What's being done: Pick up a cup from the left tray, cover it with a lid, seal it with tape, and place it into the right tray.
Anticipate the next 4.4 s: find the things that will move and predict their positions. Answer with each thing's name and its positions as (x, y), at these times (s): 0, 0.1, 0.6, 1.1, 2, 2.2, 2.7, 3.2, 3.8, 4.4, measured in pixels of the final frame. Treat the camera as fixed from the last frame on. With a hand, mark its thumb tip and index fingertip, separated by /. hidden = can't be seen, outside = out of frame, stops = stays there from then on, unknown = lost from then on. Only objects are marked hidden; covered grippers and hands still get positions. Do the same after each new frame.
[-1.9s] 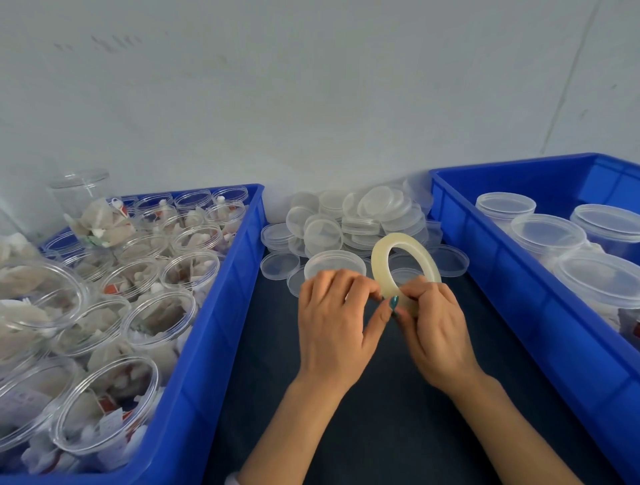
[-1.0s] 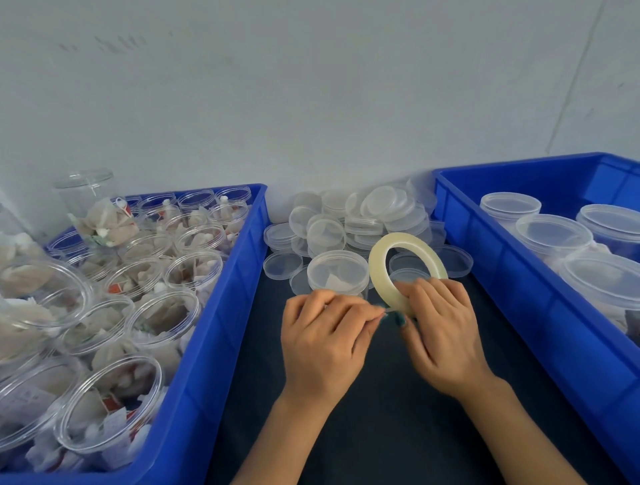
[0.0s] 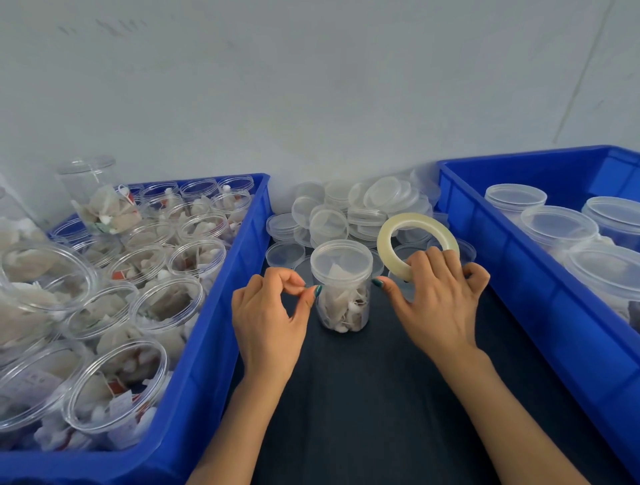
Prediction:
roll of pale yellow tape: (417, 249) (417, 249) (410, 251) (412, 250) (418, 256) (413, 267) (424, 256) (415, 258) (421, 258) (418, 266)
filled clear plastic cup with lid: (342, 287) (342, 287) (341, 284) (349, 285) (359, 289) (358, 287) (356, 293) (356, 295) (359, 297) (359, 301)
left hand: (312, 289)/(295, 284) (315, 286)/(296, 278) (324, 276)/(319, 244) (400, 281)/(356, 223) (407, 283)/(370, 229) (402, 282)/(357, 238) (368, 300)/(370, 229) (404, 289)/(375, 237) (398, 295)/(349, 238) (374, 306)/(377, 251)
right hand: (384, 269)/(416, 277) (384, 268)/(415, 274) (381, 268)/(405, 271) (404, 282)/(401, 277) (410, 281)/(409, 280) (414, 278)/(411, 280) (392, 272)/(419, 281) (410, 288)/(400, 279) (405, 280)/(415, 284) (409, 284)/(416, 283)

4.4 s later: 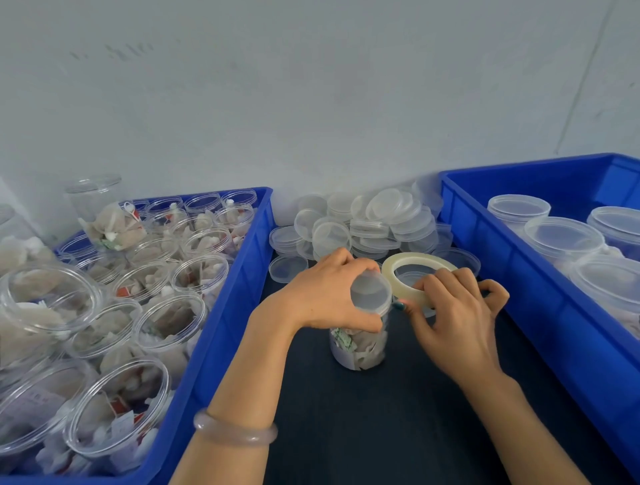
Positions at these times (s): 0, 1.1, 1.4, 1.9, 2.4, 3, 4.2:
roll of pale yellow tape: (421, 280) (421, 275) (416, 270) (414, 267) (421, 214) (413, 300) (395, 311)
filled clear plastic cup with lid: (360, 321) (360, 327) (360, 330) (358, 328) (364, 340) (366, 338) hidden
left hand: (377, 321)/(379, 265) (401, 330)/(382, 265) (402, 314)/(377, 275) (392, 309)/(381, 274) (403, 321)/(391, 285) (398, 282)/(394, 290) unknown
right hand: (412, 299)/(420, 298) (398, 299)/(411, 295) (402, 296)/(404, 290) (410, 287)/(403, 299) (413, 225)/(417, 249) (398, 331)/(387, 322) unknown

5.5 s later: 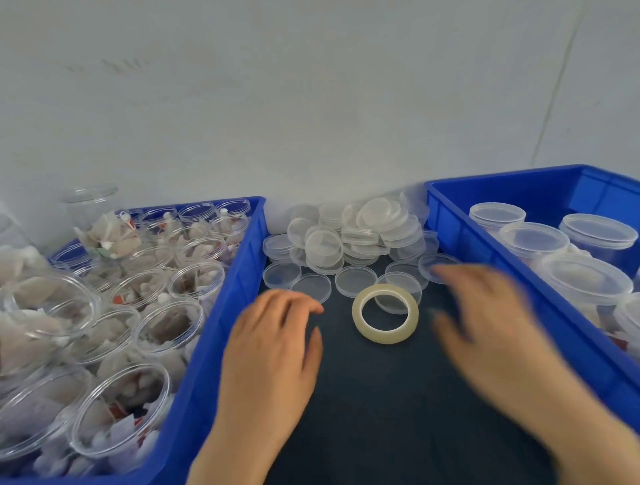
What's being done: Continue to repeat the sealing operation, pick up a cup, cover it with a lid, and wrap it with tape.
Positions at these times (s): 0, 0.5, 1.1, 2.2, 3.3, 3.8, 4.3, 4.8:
filled clear plastic cup: (29, 325) (29, 325) (1, 328) (332, 321) (340, 321) stops
round translucent plastic lid: (398, 293) (398, 293) (398, 293) (398, 293) (341, 275) (337, 289) stops

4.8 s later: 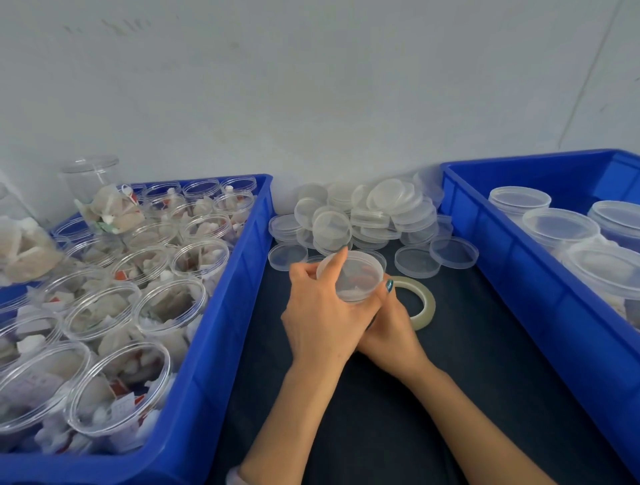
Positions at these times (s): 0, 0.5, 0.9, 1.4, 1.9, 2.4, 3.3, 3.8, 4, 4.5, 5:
roll of pale yellow tape: (407, 303) (407, 303) (407, 303) (407, 303) (396, 302) (398, 261) (386, 262) (382, 262) (383, 262) (378, 265) (391, 281)
filled clear plastic cup: (351, 305) (356, 320) (350, 304) (346, 322) (334, 300) (336, 297) (339, 291) stops
round translucent plastic lid: (350, 275) (345, 267) (335, 267) (332, 277) (331, 271) (333, 269) (338, 264) stops
left hand: (390, 288)/(345, 244) (353, 269)/(336, 232) (363, 270)/(337, 237) (360, 278)/(347, 252) (360, 282)/(337, 246) (396, 280)/(384, 235) (370, 266)/(365, 272) (379, 274)/(370, 272) (368, 270)/(363, 276) (387, 281)/(360, 257) (370, 274)/(376, 261)
right hand: (327, 329)/(344, 273) (353, 320)/(342, 284) (331, 326)/(353, 258) (332, 339)/(337, 284) (385, 326)/(394, 315) (408, 286)/(392, 273) (386, 290)/(378, 272) (388, 291)/(377, 270) (385, 295)/(375, 272) (391, 302)/(379, 280) (388, 286)/(400, 308)

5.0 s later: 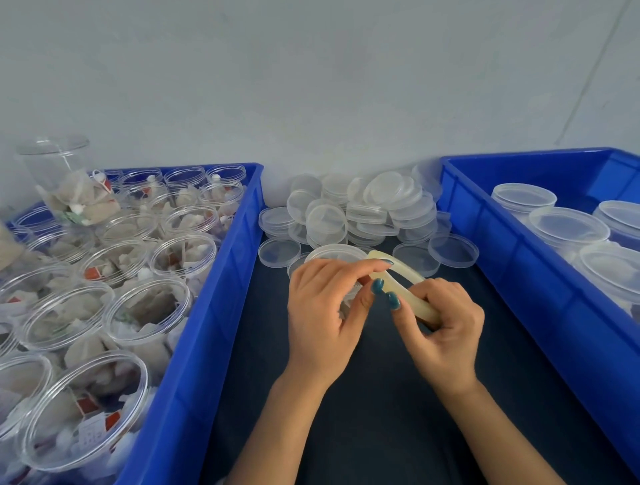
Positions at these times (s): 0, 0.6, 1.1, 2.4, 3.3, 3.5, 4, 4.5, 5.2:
roll of pale yellow tape: (403, 287) (392, 279) (392, 277) (403, 259) (435, 256) (433, 255) (419, 254) stops
filled clear plastic cup: (340, 292) (340, 292) (340, 292) (340, 292) (340, 292) (340, 292) (340, 302) (350, 301) (355, 304)
round translucent plastic lid: (337, 263) (337, 263) (337, 263) (337, 263) (337, 263) (337, 263) (340, 268) (348, 267) (355, 269)
left hand: (375, 276)/(382, 261) (372, 277)/(374, 253) (369, 278)/(373, 252) (390, 287)/(369, 280) (313, 301)/(303, 309) (307, 297)/(299, 305) (322, 292)/(309, 258) (388, 271)/(350, 226) (388, 301)/(365, 227)
right hand: (395, 290)/(405, 312) (412, 292)/(391, 302) (405, 291)/(388, 301) (399, 310)/(382, 278) (389, 283)/(424, 288) (390, 280)/(421, 285) (380, 273)/(407, 273) (385, 274)/(399, 278) (399, 275)/(409, 280)

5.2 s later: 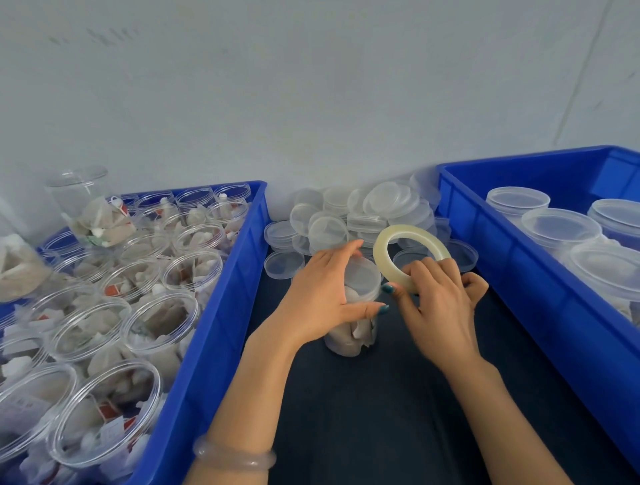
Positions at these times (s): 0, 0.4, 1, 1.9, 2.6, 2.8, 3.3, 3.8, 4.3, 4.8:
roll of pale yellow tape: (412, 260) (412, 265) (406, 265) (404, 269) (410, 264) (409, 266) (410, 263) (410, 273) (407, 261) (412, 248)
filled clear plastic cup: (352, 310) (353, 311) (347, 312) (347, 312) (353, 319) (353, 320) (351, 320) (364, 322) (362, 321) (359, 315)
round translucent plastic lid: (351, 277) (351, 276) (347, 280) (346, 279) (352, 285) (351, 286) (351, 285) (364, 287) (364, 285) (361, 279)
left hand: (383, 307)/(360, 237) (402, 294)/(349, 249) (381, 306)/(365, 249) (392, 296)/(352, 242) (393, 315)/(371, 257) (399, 303)/(369, 258) (395, 304)/(349, 257) (412, 312)/(365, 262) (399, 302)/(379, 265) (393, 297)/(374, 260)
right hand: (395, 281)/(405, 286) (402, 289)/(403, 286) (387, 291)/(396, 291) (392, 294)/(398, 293) (395, 289)/(400, 290) (405, 292)/(399, 287) (399, 291)/(403, 292) (408, 282)/(402, 277) (408, 272)/(396, 283) (400, 257)/(403, 268)

